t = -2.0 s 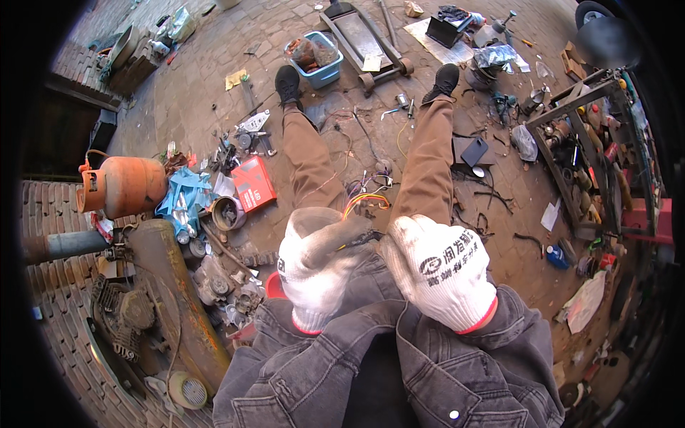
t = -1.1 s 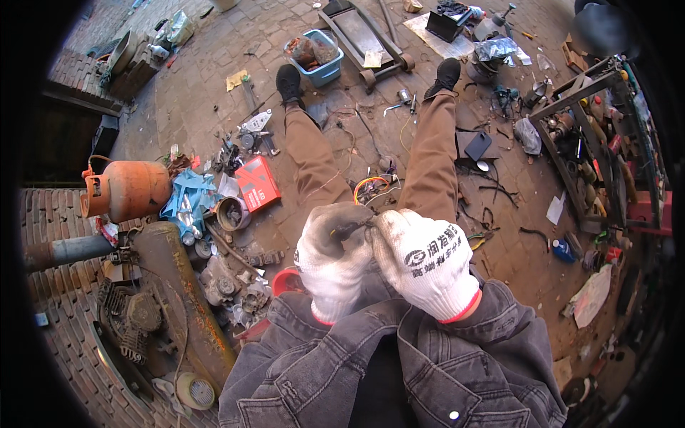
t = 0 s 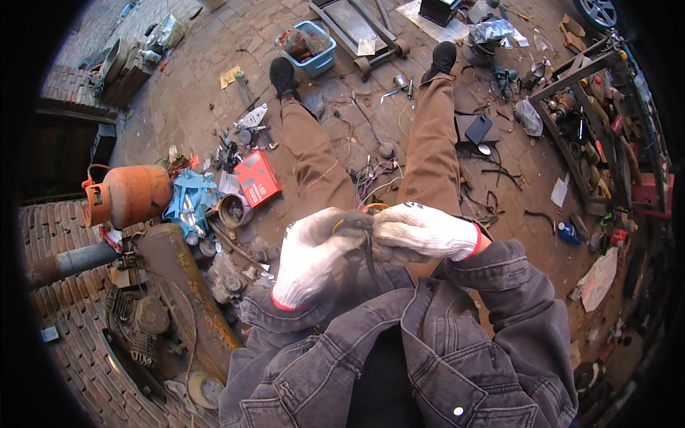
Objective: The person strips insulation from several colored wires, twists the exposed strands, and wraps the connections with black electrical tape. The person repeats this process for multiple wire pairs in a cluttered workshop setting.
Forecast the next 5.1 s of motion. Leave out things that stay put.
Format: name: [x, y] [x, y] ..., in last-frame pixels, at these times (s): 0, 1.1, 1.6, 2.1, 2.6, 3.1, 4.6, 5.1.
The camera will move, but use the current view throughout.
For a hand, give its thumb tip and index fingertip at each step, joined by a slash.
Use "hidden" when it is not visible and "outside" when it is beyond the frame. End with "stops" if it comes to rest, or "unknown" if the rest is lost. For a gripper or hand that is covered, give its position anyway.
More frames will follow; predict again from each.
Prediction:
bundle of orange, red and white wires: [372, 198] [369, 183] [374, 197] [360, 203] [371, 224] [371, 204] [298, 192] [293, 190]
black-sleeved yellow wire with connector: [366, 238] [371, 247] [372, 245] [372, 247] [481, 179] [446, 146] [446, 166] [441, 149]
left hand: [355, 238]/[363, 220] [363, 233]/[366, 214] [368, 252]/[364, 235] [368, 257]/[364, 240] [369, 281]/[365, 260] [378, 259]/[374, 245] [239, 204]/[264, 198] [223, 203]/[248, 194]
right hand: [381, 234]/[368, 231] [365, 234]/[361, 226] [378, 266]/[375, 245] [391, 257]/[387, 252] [509, 168]/[491, 174] [480, 159]/[459, 182] [450, 164]/[458, 158] [447, 151]/[448, 145]

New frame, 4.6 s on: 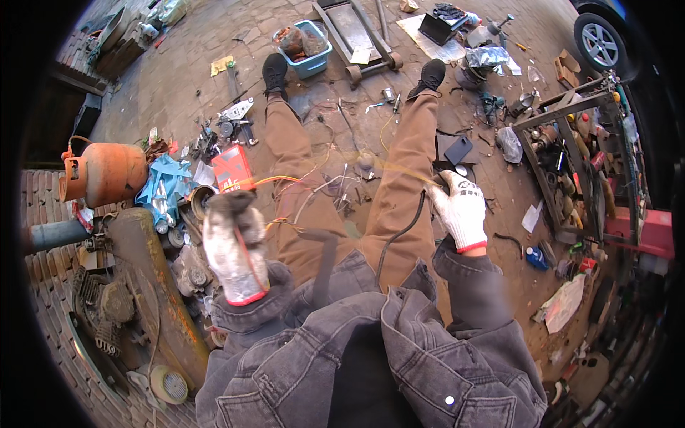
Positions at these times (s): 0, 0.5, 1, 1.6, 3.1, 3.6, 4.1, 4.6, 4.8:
bundle of orange, red and white wires: [280, 198] [275, 195] [271, 191] [321, 177] hidden [297, 141] stops
black-sleeved yellow wire with connector: [426, 187] [423, 170] [423, 144] [442, 202] [349, 171] [358, 189] [348, 215] [351, 226] [353, 231]
left hand: [218, 202]/[244, 199] [201, 199]/[228, 192] [201, 198]/[224, 193] [337, 235]/[334, 197] [276, 153]/[303, 134] [315, 175]/[339, 162] [314, 195]/[342, 181] [319, 201]/[346, 192] [322, 202]/[347, 191]
right hand: [429, 184]/[437, 179] [426, 171]/[428, 165] [460, 117]/[443, 96] [459, 159]/[451, 154] [393, 236]/[378, 235] [365, 219]/[364, 192] [348, 246]/[351, 228] [353, 264]/[342, 244] [350, 267]/[349, 248]

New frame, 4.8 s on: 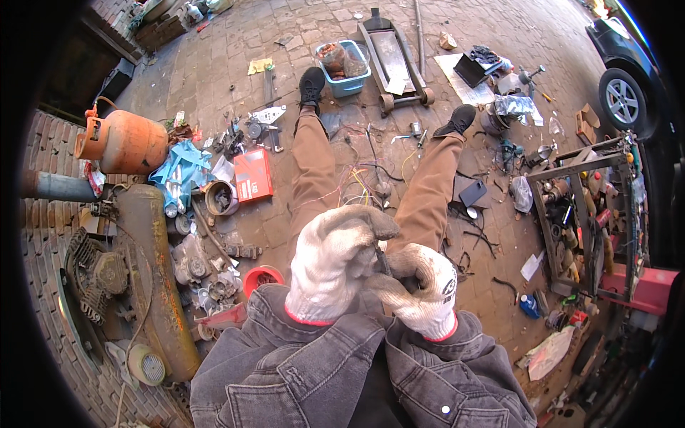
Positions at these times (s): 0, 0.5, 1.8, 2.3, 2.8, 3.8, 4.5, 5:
black-sleeved yellow wire with connector: [382, 259] [365, 257] [367, 223] [353, 192] [431, 238] [443, 247] [416, 252] [414, 248]
thin black blade: hidden hidden hidden [417, 262] [478, 228] hidden hidden hidden
left hand: [365, 230]/[385, 223] [322, 211]/[351, 193] [329, 184]/[360, 173] [364, 225]/[384, 212] [417, 265]/[425, 252] [401, 269]/[414, 245] [394, 273]/[399, 251] [389, 266]/[393, 255]
right hand: [370, 290]/[373, 273] [360, 306]/[373, 287] [384, 265]/[373, 279] [479, 229]/[430, 218] [465, 221]/[456, 192] [427, 273]/[426, 249] [416, 270]/[416, 261] [409, 271]/[412, 257]

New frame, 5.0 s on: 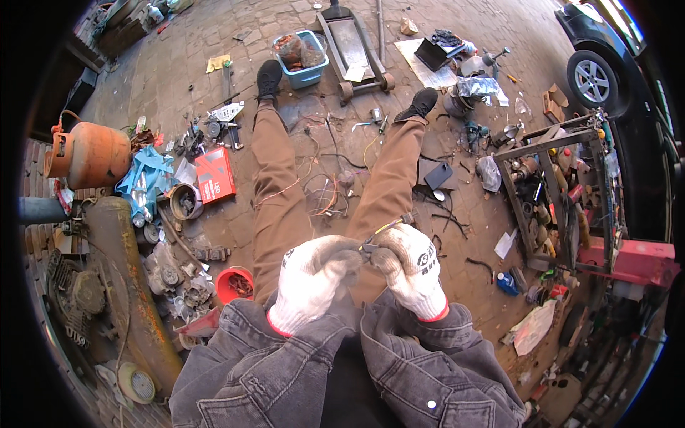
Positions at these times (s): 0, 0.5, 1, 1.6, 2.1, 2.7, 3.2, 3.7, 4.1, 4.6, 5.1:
black-sleeved yellow wire with connector: [375, 235] [374, 252] [374, 246] [375, 261] [385, 274] [392, 284] [392, 260] [388, 289] [389, 285] [373, 240] [373, 239]
thin black blade: hidden hidden [417, 292] [428, 269] [438, 248] hidden hidden [419, 261] [431, 230] [422, 230] [408, 240]
left hand: [349, 257]/[354, 245] [335, 273]/[344, 260] [361, 283]/[362, 257] [360, 286]/[364, 259] [350, 272]/[363, 257] [353, 291]/[366, 264] [329, 276]/[363, 260] [373, 293]/[371, 277] [373, 302]/[372, 279] [357, 258]/[358, 230] [359, 258]/[355, 233]
right hand: [372, 260]/[373, 245] [436, 235]/[431, 226] [379, 265]/[376, 240] [381, 255]/[375, 246] [408, 243]/[393, 248] [385, 281]/[382, 266] [419, 247]/[414, 261] [375, 268]/[373, 260] [433, 202]/[425, 218] [385, 230]/[379, 210] [386, 227]/[374, 217]

